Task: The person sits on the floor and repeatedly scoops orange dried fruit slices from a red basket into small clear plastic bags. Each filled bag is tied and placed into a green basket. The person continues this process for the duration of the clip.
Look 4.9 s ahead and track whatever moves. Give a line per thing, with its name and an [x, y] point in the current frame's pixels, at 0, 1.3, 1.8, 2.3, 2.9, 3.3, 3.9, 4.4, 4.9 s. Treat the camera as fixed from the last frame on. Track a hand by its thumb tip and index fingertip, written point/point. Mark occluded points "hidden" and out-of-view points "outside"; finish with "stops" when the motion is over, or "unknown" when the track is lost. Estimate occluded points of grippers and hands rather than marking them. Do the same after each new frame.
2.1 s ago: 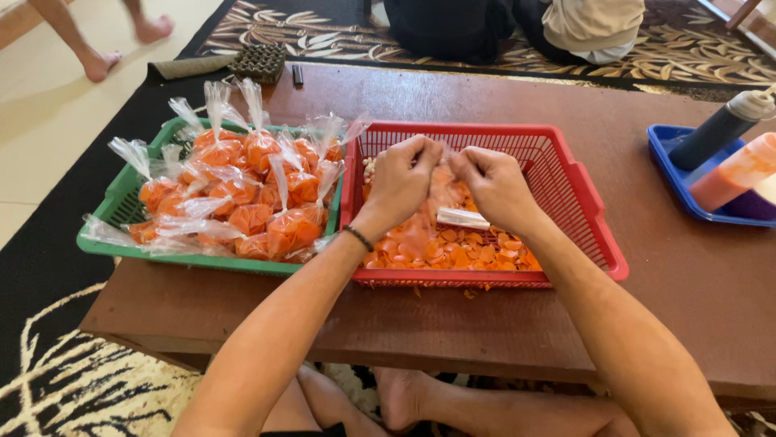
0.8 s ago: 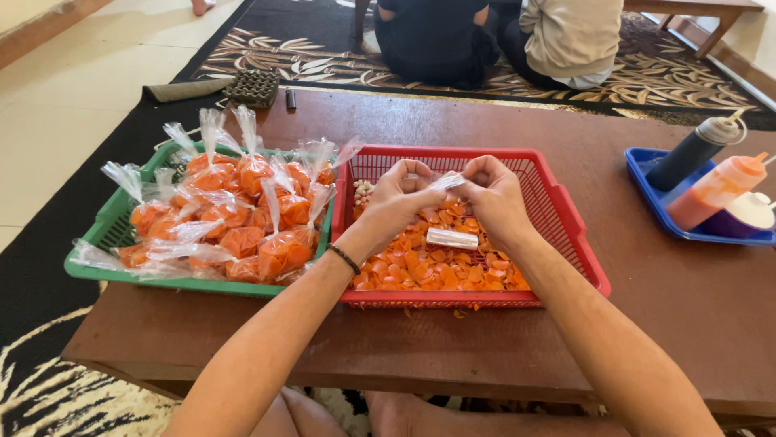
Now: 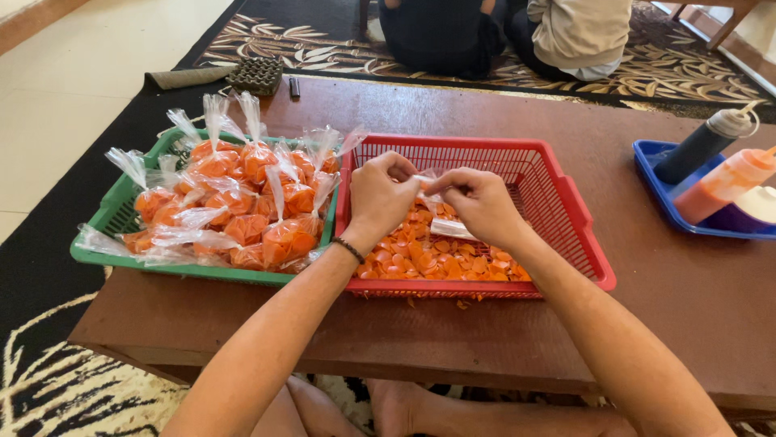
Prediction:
small clear plastic bag: [426, 191] [397, 177] [408, 217] [419, 222] [417, 229] [418, 222] stops
handful of orange slices: hidden [389, 262] [435, 198] [414, 201] [413, 215] hidden hidden hidden hidden
left hand: [419, 179]/[417, 174] [388, 161]/[388, 159] [403, 195]/[403, 193] [398, 211]/[408, 207] [397, 207]/[406, 209] [404, 203]/[408, 205] [401, 196]/[404, 201] [404, 197]/[406, 199] [403, 192]/[404, 194]
right hand: [442, 193]/[426, 189] [398, 282]/[366, 254] [432, 217]/[419, 201] [427, 195]/[414, 179] [421, 224]/[432, 207] [448, 266]/[436, 259] [417, 196]/[415, 186] [434, 252]/[429, 250] [418, 184]/[415, 175]

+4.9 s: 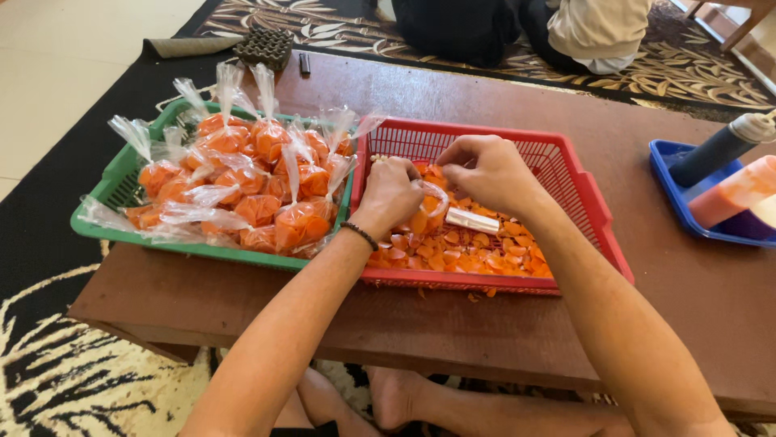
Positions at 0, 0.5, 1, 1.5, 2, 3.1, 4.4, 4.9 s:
small clear plastic bag: [429, 206] [438, 205] [445, 187] [451, 148] [460, 150] [439, 154] [449, 175] [450, 185]
left hand: [420, 179]/[421, 181] [441, 183]/[433, 186] [434, 172]/[451, 142] [460, 154]/[444, 185] [464, 179]/[452, 196] [439, 142]/[436, 150] [443, 165]/[442, 162] [442, 194]/[441, 197]
right hand: [442, 172]/[439, 162] [445, 183]/[445, 166] [456, 165]/[441, 144] [469, 131]/[482, 108] [496, 108]/[497, 111] [443, 180]/[443, 150] [472, 166]/[476, 148] [475, 205]/[471, 204]

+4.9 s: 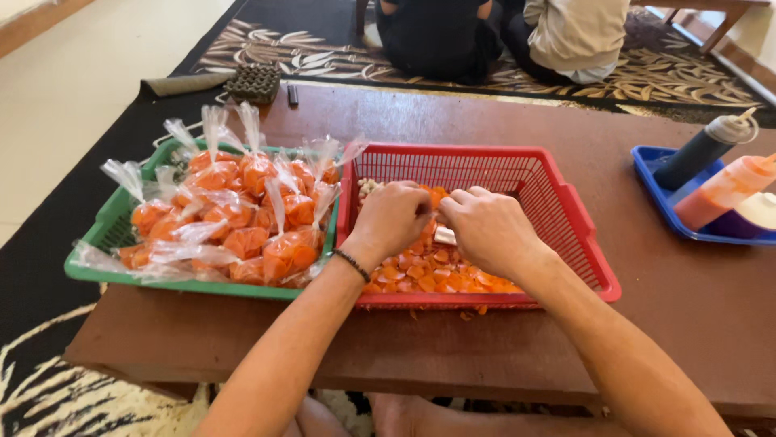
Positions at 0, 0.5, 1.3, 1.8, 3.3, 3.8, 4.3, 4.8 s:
small clear plastic bag: [434, 204] [436, 172] [431, 206] [430, 202] [436, 200] [430, 210] [442, 216] [410, 189]
left hand: [427, 213]/[427, 216] [425, 171]/[424, 175] [436, 188]/[435, 184] [437, 180]/[436, 179] [432, 181]/[433, 170] [436, 180]/[437, 177] [447, 193]/[452, 190] [417, 175]/[412, 173]
right hand: [459, 222]/[455, 221] [442, 198]/[444, 205] [443, 185]/[443, 186] [441, 187]/[437, 171] [448, 170]/[441, 170] [425, 183]/[435, 168] [457, 155]/[460, 158] [441, 176]/[441, 196]

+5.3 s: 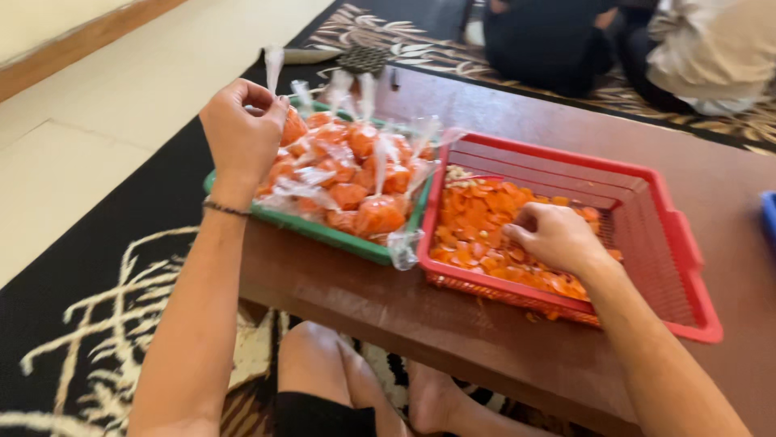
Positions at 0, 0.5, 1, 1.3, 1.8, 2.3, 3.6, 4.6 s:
small clear plastic bag: [286, 124] [261, 164] [255, 169] stops
small clear plastic bag: hidden hidden hidden [548, 215] [568, 169] [580, 189] [548, 196] [571, 170]
left hand: [283, 97]/[275, 110] [254, 133]/[240, 108] [547, 206]/[554, 184] [547, 219]/[556, 203] [549, 147]/[539, 171] [582, 138]/[549, 119] [561, 169]/[561, 171] [582, 171]/[575, 162]
right hand: [505, 229]/[518, 232] [512, 265]/[512, 244] [550, 238]/[555, 231] [555, 221]/[554, 220] [581, 187]/[599, 180] [595, 183]/[594, 178] [571, 179]/[572, 175] [582, 159]/[575, 166]

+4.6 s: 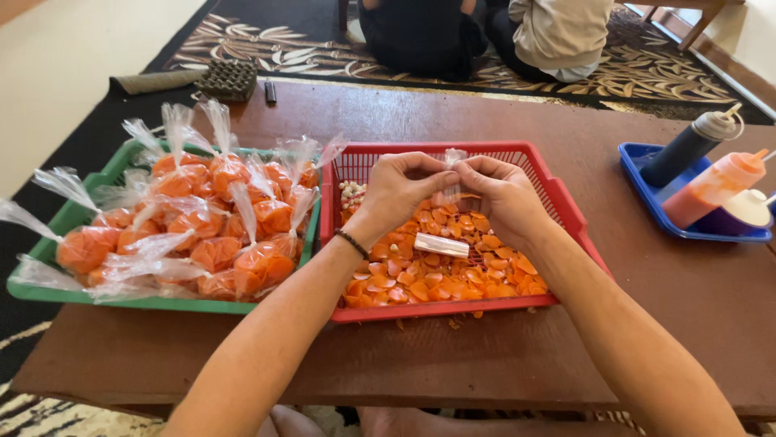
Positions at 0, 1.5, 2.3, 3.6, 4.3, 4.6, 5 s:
small clear plastic bag: [450, 176] [454, 180] [445, 197] [411, 144] [405, 139] [409, 170] [415, 191]
left hand: [460, 176]/[452, 167] [448, 184]/[440, 166] [445, 189]/[444, 184] [405, 142]/[402, 140] [395, 137]/[391, 137] [401, 162]/[398, 160] [415, 182]/[416, 178]
right hand: [457, 163]/[453, 171] [461, 172]/[480, 161] [464, 202]/[454, 189] [403, 248]/[400, 240] [383, 264]/[390, 210] [402, 255]/[397, 233] [423, 201]/[427, 196]

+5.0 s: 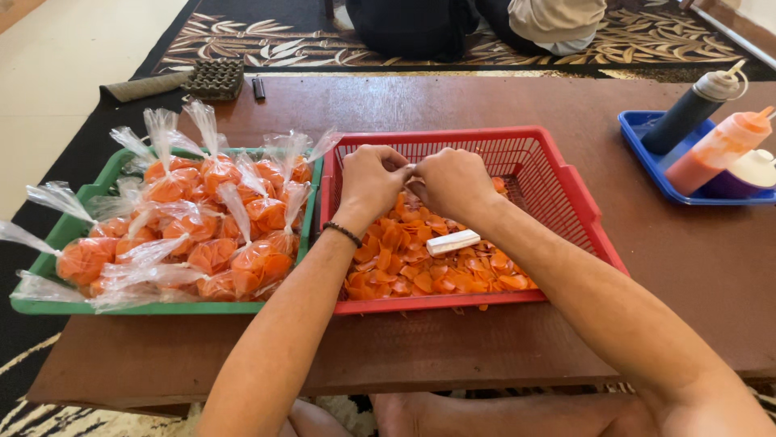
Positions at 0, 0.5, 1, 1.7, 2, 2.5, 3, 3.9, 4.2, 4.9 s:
small clear plastic bag: [410, 177] [403, 166] [404, 176] [413, 199] [418, 200] [409, 196] [409, 207] [413, 201] [413, 186] [409, 199]
handful of orange slices: hidden hidden hidden hidden hidden hidden hidden hidden [394, 243] [427, 162]
left hand: [409, 168]/[410, 163] [387, 156]/[389, 153] [391, 161]/[391, 159] [396, 187]/[408, 184] [418, 196]/[419, 188] [391, 180]/[399, 178] [409, 194]/[411, 185] [403, 185]/[403, 178] [398, 171]/[398, 168] [399, 190]/[405, 179]
right hand: [419, 187]/[423, 181] [419, 180]/[425, 176] [414, 242]/[401, 234] [418, 191]/[408, 169] [422, 200]/[427, 187] [425, 295]/[404, 237] [428, 216]/[412, 196] [412, 190]/[421, 172] [395, 273]/[387, 233] [414, 177]/[414, 161]

